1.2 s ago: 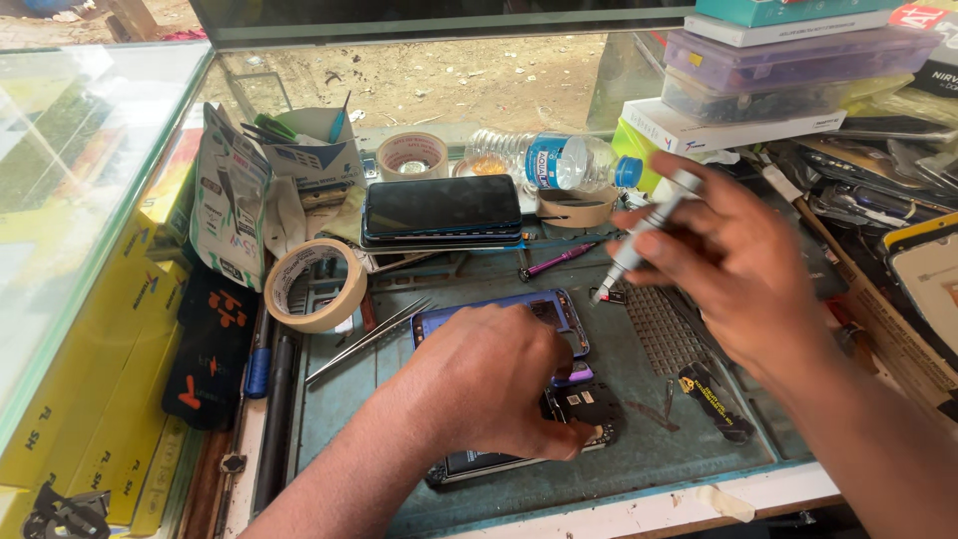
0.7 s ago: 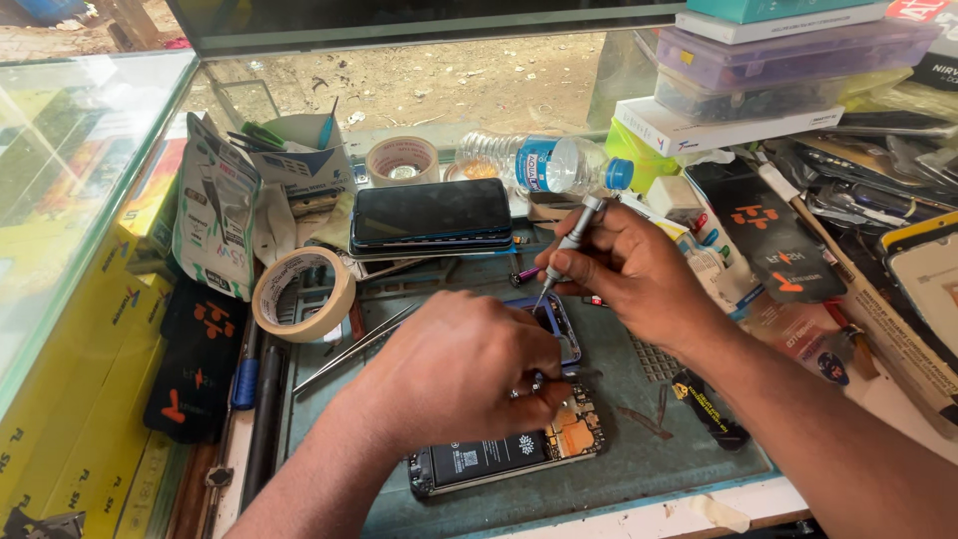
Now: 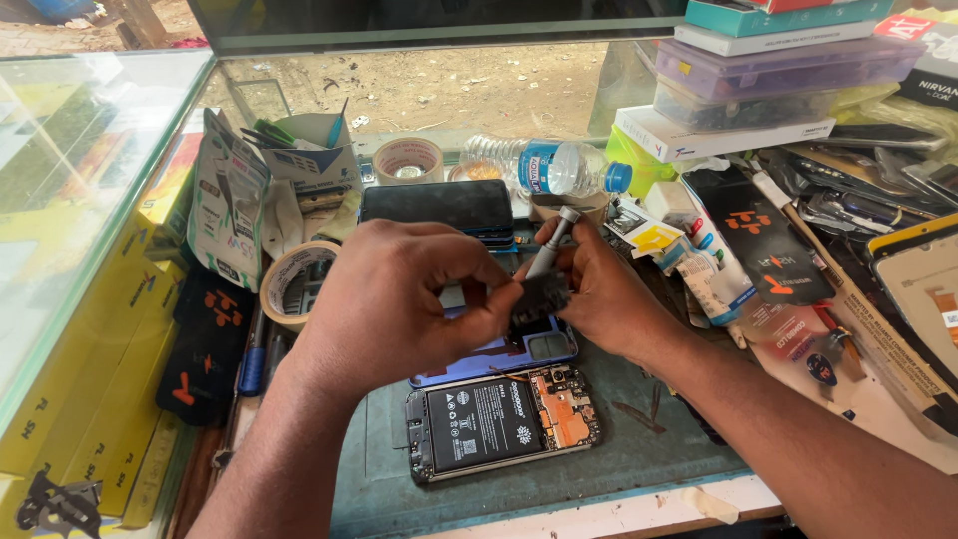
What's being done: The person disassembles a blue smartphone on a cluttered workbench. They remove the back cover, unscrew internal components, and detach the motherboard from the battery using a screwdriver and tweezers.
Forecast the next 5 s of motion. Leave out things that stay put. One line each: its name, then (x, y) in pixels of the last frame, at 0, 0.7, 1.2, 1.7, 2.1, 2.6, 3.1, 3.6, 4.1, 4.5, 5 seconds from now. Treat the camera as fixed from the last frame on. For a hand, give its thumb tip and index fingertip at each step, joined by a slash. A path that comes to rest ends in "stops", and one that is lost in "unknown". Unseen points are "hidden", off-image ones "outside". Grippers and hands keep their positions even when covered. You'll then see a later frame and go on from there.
silver precision screwdriver: (552, 246) (566, 244) (613, 266) (618, 264) (673, 226) (663, 231) (651, 239) (652, 241) (672, 259) (675, 265) (649, 295)
black plastic motherboard cover: (539, 298) (521, 269) (535, 297) (566, 300) (615, 260) (608, 266) (611, 275) (612, 275) (636, 302) (649, 309) (633, 345)
left hand: (509, 301)/(490, 295) (490, 272)/(476, 269) (507, 282)/(496, 280) (535, 300)/(515, 297) (529, 379)/(523, 380) (528, 381)/(523, 377) (525, 382)/(519, 381) (524, 381)/(521, 376) (515, 344)/(510, 333) (483, 326)/(480, 307) (453, 327)/(466, 298)
right hand: (526, 300)/(539, 243) (548, 264)/(549, 236) (574, 294)/(567, 282) (579, 291)/(576, 285) (630, 250)/(628, 248) (620, 258)/(618, 254) (614, 264)/(609, 260) (615, 262)/(615, 259) (637, 287)/(658, 274) (643, 294)/(667, 286) (618, 328)/(634, 316)

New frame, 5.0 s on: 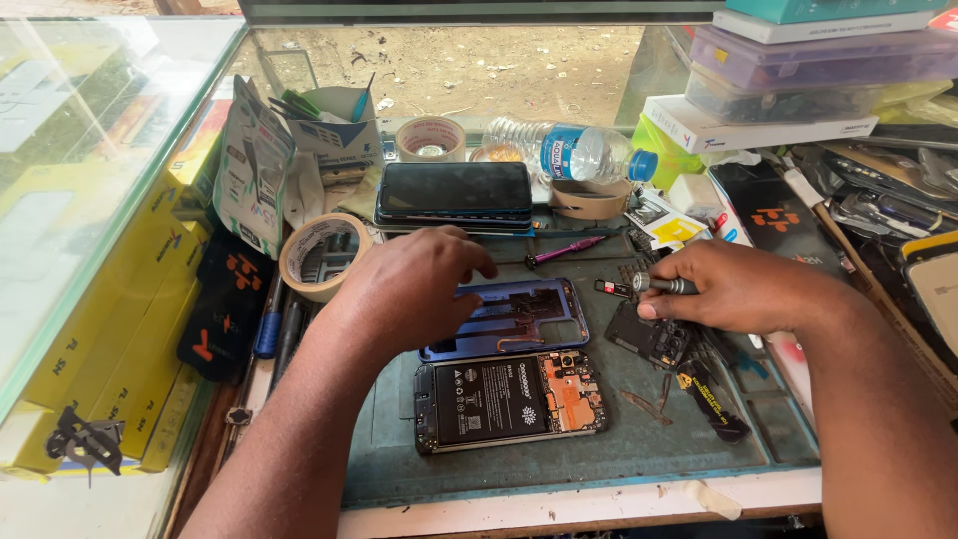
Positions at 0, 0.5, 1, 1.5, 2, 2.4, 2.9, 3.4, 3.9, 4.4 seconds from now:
silver precision screwdriver: (669, 284) (661, 280) (655, 272) (644, 278) (646, 276) (649, 274) (651, 274) (651, 277) (692, 228) (689, 236)
left hand: (469, 304)/(483, 276) (472, 302)/(471, 276) (486, 307)/(483, 275) (493, 314)/(491, 285) (493, 313)/(493, 286) (496, 313)/(494, 286) (497, 314)/(495, 286) (497, 317)/(497, 292) (491, 250)/(491, 240) (498, 243)/(491, 238)
right hand: (635, 316)/(652, 306) (625, 309)/(642, 287) (622, 292)/(641, 274) (613, 299)/(631, 281) (626, 298)/(632, 275) (628, 294)/(634, 275) (632, 296)/(639, 279) (630, 298)/(638, 282) (652, 235)/(651, 243) (661, 247)/(664, 245)

